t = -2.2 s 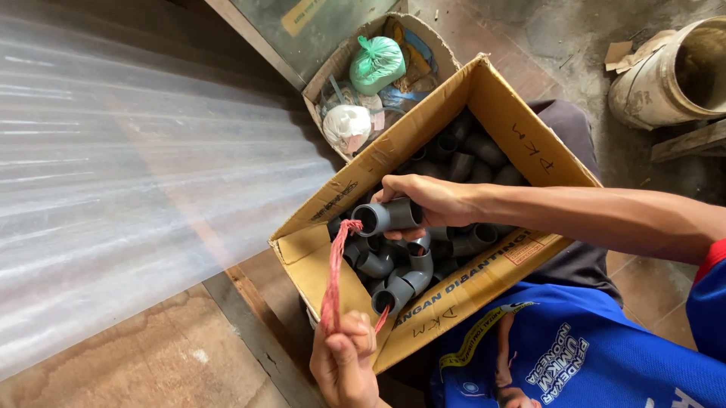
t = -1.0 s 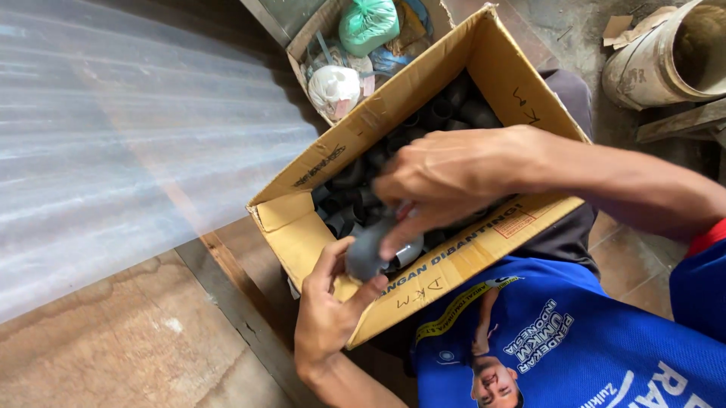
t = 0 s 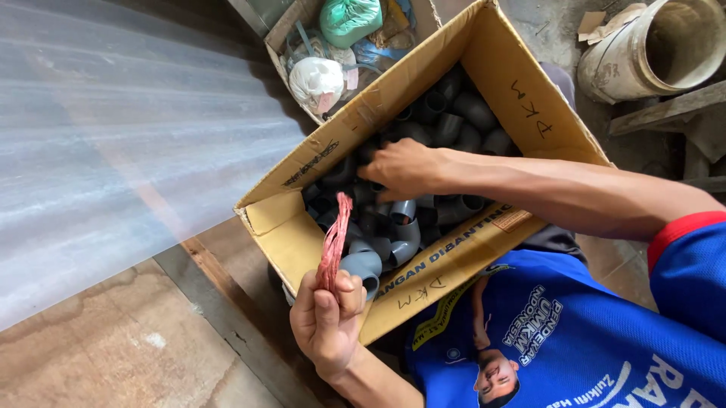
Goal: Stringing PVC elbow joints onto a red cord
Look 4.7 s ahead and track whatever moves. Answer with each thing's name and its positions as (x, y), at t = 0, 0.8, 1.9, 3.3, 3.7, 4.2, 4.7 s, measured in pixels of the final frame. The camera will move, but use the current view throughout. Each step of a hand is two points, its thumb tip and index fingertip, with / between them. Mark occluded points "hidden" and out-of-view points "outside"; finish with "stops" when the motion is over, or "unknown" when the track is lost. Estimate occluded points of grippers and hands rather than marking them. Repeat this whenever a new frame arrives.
red cord: (334, 244) (347, 249) (300, 230) (458, 286) (309, 228) (325, 218) (328, 212)
gray PVC elbow joint: hidden (389, 194) (321, 162) hidden (373, 277) (358, 296) (358, 287)
left hand: (323, 297)/(350, 288) (319, 305)/(343, 298) (301, 263)/(329, 257) (391, 330)/(373, 276) (326, 282)/(354, 282) (323, 276)/(349, 269) (323, 266)/(349, 271)
right hand: (376, 197)/(372, 175) (399, 186)/(377, 188) (340, 175)/(329, 143) (452, 349)/(446, 343) (363, 157)/(368, 156) (399, 157)/(392, 155) (394, 158)/(376, 139)

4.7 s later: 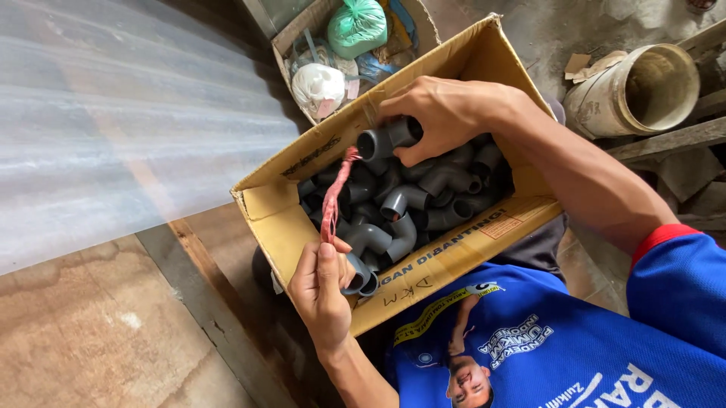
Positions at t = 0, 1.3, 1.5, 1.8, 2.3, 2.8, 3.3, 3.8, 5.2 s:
red cord: (334, 198) (395, 247) (408, 257) (377, 181) (372, 226) (338, 200) (350, 217) (364, 199) (360, 216)
gray PVC elbow joint: (356, 274) hidden hidden hidden hidden (370, 279) (368, 253) (384, 252) (397, 256)
gray PVC elbow joint: (388, 138) (386, 249) (384, 257) (379, 220) (374, 229) (368, 238) (332, 230) (349, 223) hidden
gray PVC elbow joint: hidden hidden hidden hidden hidden hidden (401, 142) (380, 147) (379, 173)
left hand: (325, 250)/(348, 259) (390, 280)/(371, 244) (387, 283)/(376, 243) (408, 248)/(391, 223) (393, 240)/(370, 179) (345, 258)/(366, 258) (346, 263)/(369, 257) (360, 243)/(386, 254) (395, 220)/(351, 187)
right hand: (400, 154)/(384, 135) (422, 276)/(442, 221) (425, 282)/(450, 245) (384, 164)/(411, 183) (380, 242)/(413, 227) (379, 149)/(405, 136) (413, 160)/(409, 123) (396, 164)/(365, 136) (388, 178)/(373, 151)

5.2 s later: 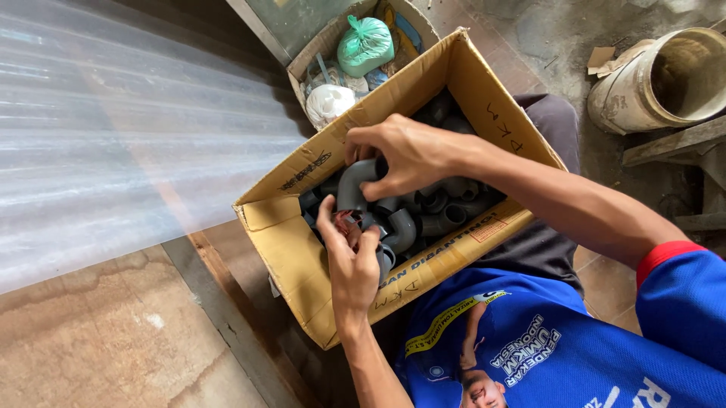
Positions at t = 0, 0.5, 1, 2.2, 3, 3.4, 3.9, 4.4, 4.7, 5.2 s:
red cord: (347, 224) (354, 220) hidden (349, 243) (347, 222) (346, 206) (335, 247) (369, 251) (363, 273) (368, 293)
gray PVC elbow joint: (382, 261) (383, 271) (383, 271) (384, 282) (382, 279) hidden hidden hidden (382, 243) (401, 249)
gray PVC elbow joint: hidden (333, 238) (391, 251) (391, 260) (391, 250) (387, 240) (347, 263) (337, 236) (331, 248) (371, 264)
gray PVC elbow joint: (358, 184) (339, 186) (340, 200) (336, 213) (334, 215) (354, 221) (302, 214) (285, 198) (290, 194) (372, 171)
left hand: (377, 227)/(339, 198) (366, 218)/(383, 221) (368, 222)/(359, 219) (370, 216)/(370, 225) (320, 223)/(356, 235) (361, 236)/(377, 216) (299, 227)/(331, 217) (292, 202)/(309, 198) (294, 202)/(312, 204) (378, 185)/(354, 168)
right hand: (366, 188)/(353, 164) (343, 195)/(323, 167) (342, 209)/(321, 180) (335, 222)/(322, 195) (338, 202)/(324, 194) (339, 189)/(355, 198) (363, 259)/(352, 248) (363, 263)/(386, 276) (381, 295)/(412, 286) (397, 322)/(436, 301)

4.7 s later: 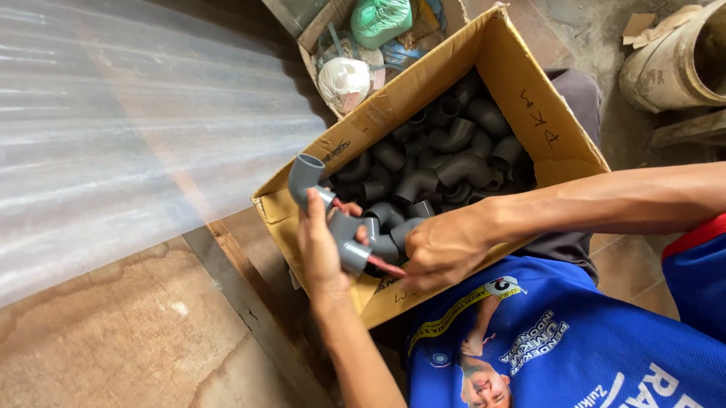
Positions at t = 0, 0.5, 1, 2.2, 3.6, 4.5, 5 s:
red cord: (383, 265) (390, 287) (371, 285) (390, 135) (259, 161) (405, 308) (393, 304)
gray PVC elbow joint: (404, 236) (424, 244) (424, 244) hidden (370, 242) (401, 240) (401, 240)
gray PVC elbow joint: (352, 241) (393, 259) (393, 259) (390, 198) (299, 217) (361, 154) (377, 162)
gray PVC elbow joint: (307, 181) (391, 155) (401, 157) hidden hidden hidden hidden
left hand: (312, 191)/(330, 191) (398, 170)/(372, 152) (396, 181)/(380, 152) (424, 219)/(401, 208) (327, 221)/(322, 207) (377, 171)/(349, 172) (385, 180)/(355, 164)
right hand: (402, 288)/(434, 279) (419, 318)/(459, 297) (413, 309)/(449, 289) (380, 219)/(382, 186) (385, 272)/(368, 241) (438, 328)/(429, 316) (426, 334)/(428, 316)

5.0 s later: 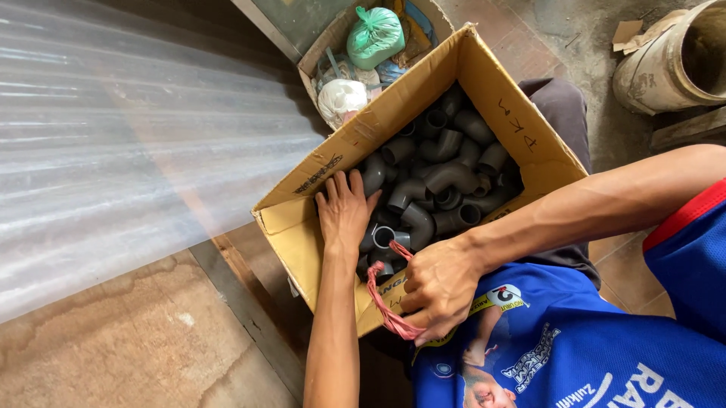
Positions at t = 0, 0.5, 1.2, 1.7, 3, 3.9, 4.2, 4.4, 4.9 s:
red cord: (387, 308) (357, 179) (359, 186) (309, 244) (307, 191) (432, 190) (393, 196) (387, 208) (329, 189)
gray PVC elbow joint: hidden hidden (427, 258) (395, 266) (372, 261) (392, 279) (392, 279) (392, 279) (386, 263)
gray PVC elbow joint: (389, 240) (387, 253) (384, 272) (350, 258) (303, 227) (350, 177) (370, 167) (377, 161) hidden
left hand: (381, 192)/(352, 178) (419, 259)/(414, 233) (414, 272)/(384, 240) (382, 249)/(355, 238) (318, 218)/(335, 223) (364, 187)/(334, 181) (381, 177)/(355, 160) (383, 176)/(364, 152) (448, 243)/(396, 200)
right hand: (419, 336)/(421, 319) (358, 216)/(384, 261) (347, 247)/(329, 243) (409, 281)/(375, 247) (384, 267)/(378, 237) (508, 209)/(478, 244) (450, 227)/(421, 259) (427, 232)/(406, 265) (358, 225)/(338, 254)

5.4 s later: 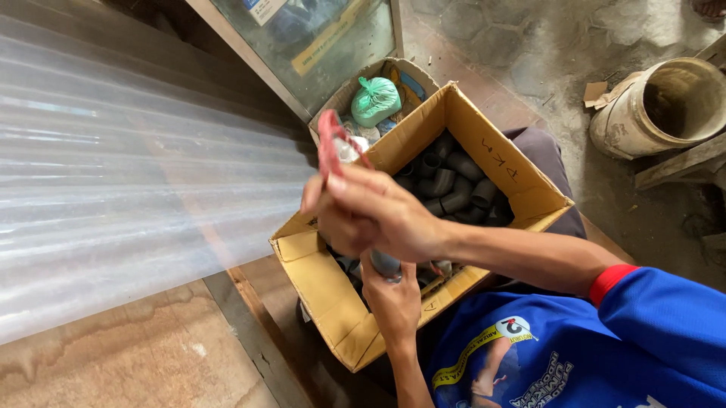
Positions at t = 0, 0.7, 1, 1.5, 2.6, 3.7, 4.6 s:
red cord: (329, 142) (342, 143) (356, 169) (364, 196) (403, 258) (395, 258) (445, 204)
gray PVC elbow joint: (386, 263) (385, 261) (352, 274) (333, 270) (297, 238) (299, 245) (298, 231)
gray PVC elbow joint: hidden (421, 255) (400, 259) (398, 267) (357, 275) (364, 272) (364, 265)
left hand: (407, 252)/(386, 249) (409, 254)/(396, 255) (397, 254)/(382, 252) (349, 267)/(353, 258) (291, 248)/(309, 234) (309, 241)/(316, 251) (310, 235)/(320, 231)
right hand: (336, 183)/(307, 206) (335, 165)/(318, 170) (391, 283)/(372, 236) (402, 262)/(396, 259) (445, 248)/(441, 248) (400, 272)/(393, 264) (394, 287)/(376, 241)

